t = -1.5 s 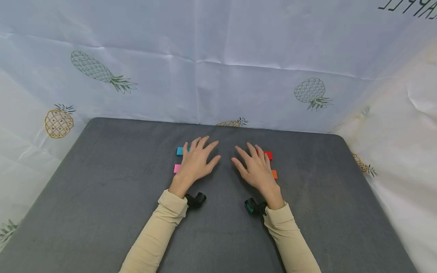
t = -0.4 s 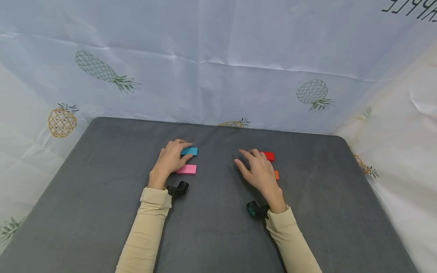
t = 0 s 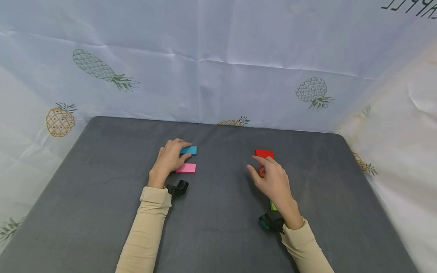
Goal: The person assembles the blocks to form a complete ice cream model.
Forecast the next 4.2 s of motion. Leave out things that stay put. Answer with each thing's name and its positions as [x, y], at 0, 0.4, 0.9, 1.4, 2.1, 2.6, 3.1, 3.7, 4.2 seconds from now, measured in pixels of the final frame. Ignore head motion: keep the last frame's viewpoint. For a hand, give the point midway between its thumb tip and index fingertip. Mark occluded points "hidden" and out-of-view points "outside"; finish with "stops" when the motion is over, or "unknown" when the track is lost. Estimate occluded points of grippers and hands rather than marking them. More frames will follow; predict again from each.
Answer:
blue block: [188, 150] [188, 150] [188, 150] [188, 150] [188, 150] [190, 150] [196, 150] [204, 152] [210, 154]
long lime green block: [274, 203] [274, 203] [274, 203] [273, 197] [270, 196] [265, 194] [259, 192] [246, 188] [239, 188]
left hand: [189, 150] [189, 150] [189, 150] [187, 150] [188, 150] [190, 149] [196, 150] [205, 153] [210, 156]
right hand: [251, 165] [266, 180] [273, 193] [273, 194] [270, 193] [265, 190] [259, 189] [245, 185] [237, 185]

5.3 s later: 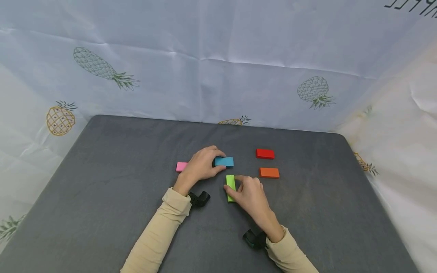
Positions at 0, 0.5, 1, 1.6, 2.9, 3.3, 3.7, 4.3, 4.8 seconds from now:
blue block: [224, 162] [227, 167] [228, 168] [228, 168] [229, 172] stops
left hand: [225, 164] [229, 169] [229, 171] [226, 169] [226, 173] stops
right hand: [229, 184] [227, 188] [226, 188] [226, 187] [230, 183] [234, 176] stops

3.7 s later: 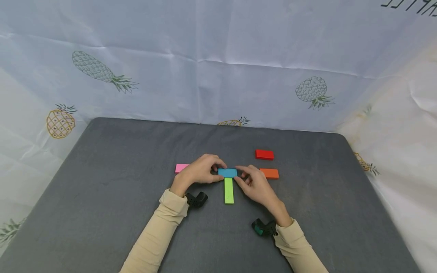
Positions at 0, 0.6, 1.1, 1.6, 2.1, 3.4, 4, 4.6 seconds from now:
pink block: [182, 168] [182, 168] [182, 168] [182, 168] [182, 168] [186, 169] [191, 165] [201, 162]
left hand: [225, 175] [223, 175] [222, 175] [196, 163] [183, 165] [180, 173] [187, 167] [197, 165]

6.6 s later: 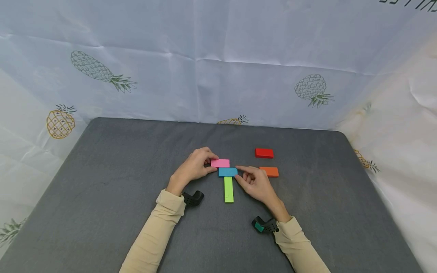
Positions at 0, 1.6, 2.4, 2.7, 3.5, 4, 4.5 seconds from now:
right hand: [235, 175] [236, 174] [236, 175] [236, 175] [236, 175] [236, 176] [257, 167]

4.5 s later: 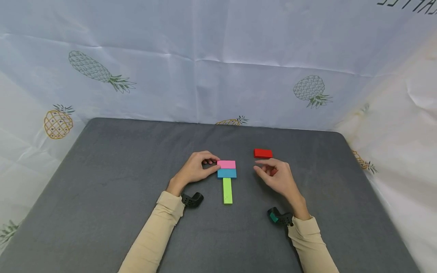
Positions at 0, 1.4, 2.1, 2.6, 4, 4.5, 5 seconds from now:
orange block: [268, 172] [268, 172] [267, 173] [267, 172] [254, 158] [247, 154] [244, 155]
right hand: [256, 168] [269, 172] [268, 176] [268, 176] [254, 161] [247, 156] [243, 157]

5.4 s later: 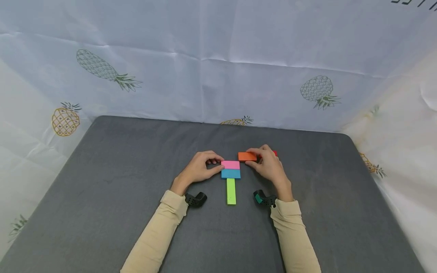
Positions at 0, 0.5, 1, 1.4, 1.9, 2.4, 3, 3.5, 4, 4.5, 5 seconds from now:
orange block: [247, 156] [246, 157] [246, 157] [244, 157] [242, 158] [240, 157] [241, 157] [238, 157] [234, 157] stops
right hand: [247, 159] [245, 159] [245, 159] [243, 159] [241, 160] [243, 158] [248, 159] [245, 159] [240, 158] stops

